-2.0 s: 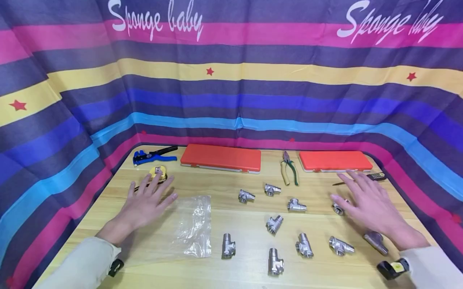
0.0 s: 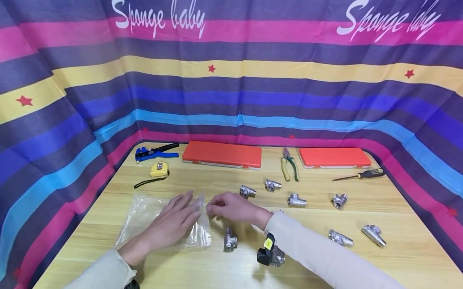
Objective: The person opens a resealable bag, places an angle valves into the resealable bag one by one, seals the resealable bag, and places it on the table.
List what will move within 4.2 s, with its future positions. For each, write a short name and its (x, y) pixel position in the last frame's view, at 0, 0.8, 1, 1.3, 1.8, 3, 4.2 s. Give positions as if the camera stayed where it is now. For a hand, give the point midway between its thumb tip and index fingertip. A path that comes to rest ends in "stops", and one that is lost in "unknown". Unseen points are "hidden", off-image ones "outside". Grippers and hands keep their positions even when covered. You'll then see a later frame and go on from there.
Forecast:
clear resealable plastic bag: (166, 222) (176, 228) (176, 228) (175, 227) (174, 224) (176, 223) (179, 229)

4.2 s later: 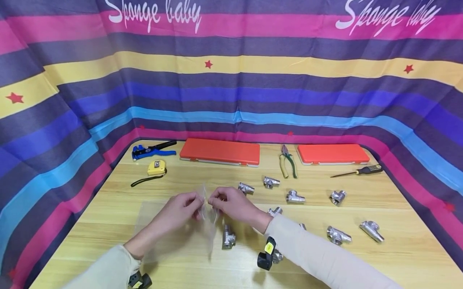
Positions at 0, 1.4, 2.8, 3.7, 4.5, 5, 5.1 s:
clear resealable plastic bag: (176, 227) (172, 211) (175, 206) (180, 210) (184, 210) (181, 211) (180, 212)
left hand: (199, 207) (198, 215) (200, 216) (168, 213) (171, 206) (176, 206) (183, 204)
right hand: (207, 205) (207, 210) (201, 199) (201, 202) (203, 189) (198, 196) (196, 198)

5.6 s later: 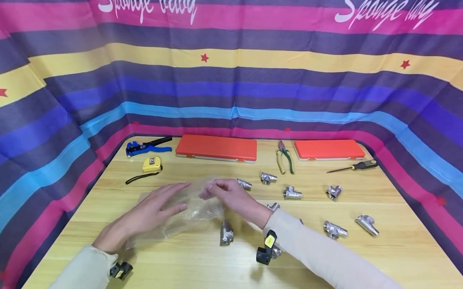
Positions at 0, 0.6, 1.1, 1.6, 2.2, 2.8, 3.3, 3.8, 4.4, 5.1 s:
silver angle valve: (245, 185) (245, 185) (241, 185) (238, 187) (205, 198) (193, 203) stops
silver angle valve: (268, 177) (268, 177) (268, 177) (268, 177) (268, 177) (268, 177) (267, 176) (267, 177) (253, 180) (205, 198)
left hand: (185, 196) (178, 198) (175, 199) (175, 199) (178, 199) stops
right hand: (202, 192) (232, 182) (250, 189) (247, 190) (215, 202) (214, 196) (270, 176) (273, 180) (260, 183) (209, 202)

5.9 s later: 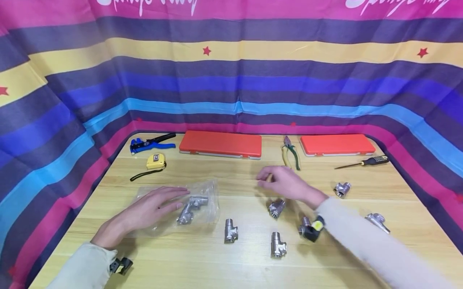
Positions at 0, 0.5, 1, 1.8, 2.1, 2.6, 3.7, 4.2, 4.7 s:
silver angle valve: hidden (314, 195) (312, 193) (238, 192) (216, 203) (200, 207) stops
silver angle valve: (276, 208) (276, 208) (276, 208) (276, 208) hidden hidden (267, 203) (223, 196) (203, 200)
right hand: (257, 184) (311, 187) (319, 205) (245, 198) (220, 205) (218, 202) (273, 206) (228, 200) (206, 205)

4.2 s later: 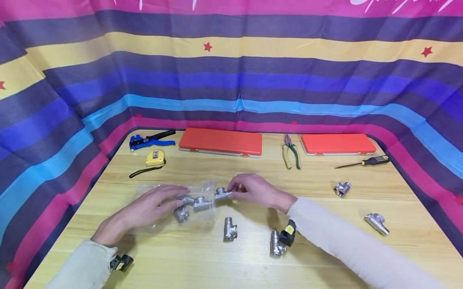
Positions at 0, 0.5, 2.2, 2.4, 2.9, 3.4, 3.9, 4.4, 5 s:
silver angle valve: (223, 194) (202, 198) (188, 210) stops
silver angle valve: (229, 230) (229, 230) (223, 197) (213, 195) (198, 197) stops
silver angle valve: (277, 245) (277, 245) (277, 245) (277, 245) (277, 245) (277, 245) (278, 244) (258, 217) (207, 208)
right hand: (228, 198) (206, 203) (228, 199) (218, 197) (204, 197) (252, 207) (275, 238) (263, 217) (211, 208)

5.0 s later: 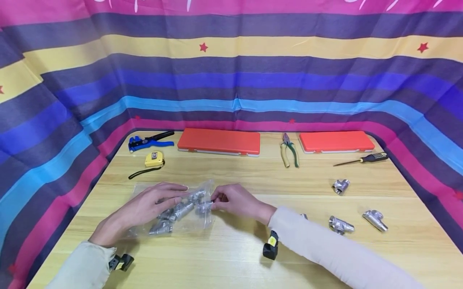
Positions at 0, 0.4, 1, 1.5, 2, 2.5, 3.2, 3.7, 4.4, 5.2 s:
silver angle valve: (205, 207) (190, 209) stops
silver angle valve: (304, 217) (304, 217) (304, 217) (308, 224) (307, 229) (284, 209) (208, 196) (194, 198) (190, 201) (190, 201)
right hand: (209, 208) (196, 212) (271, 210) (301, 216) (306, 222) (291, 209) (215, 197) (195, 202) (315, 172) (351, 188)

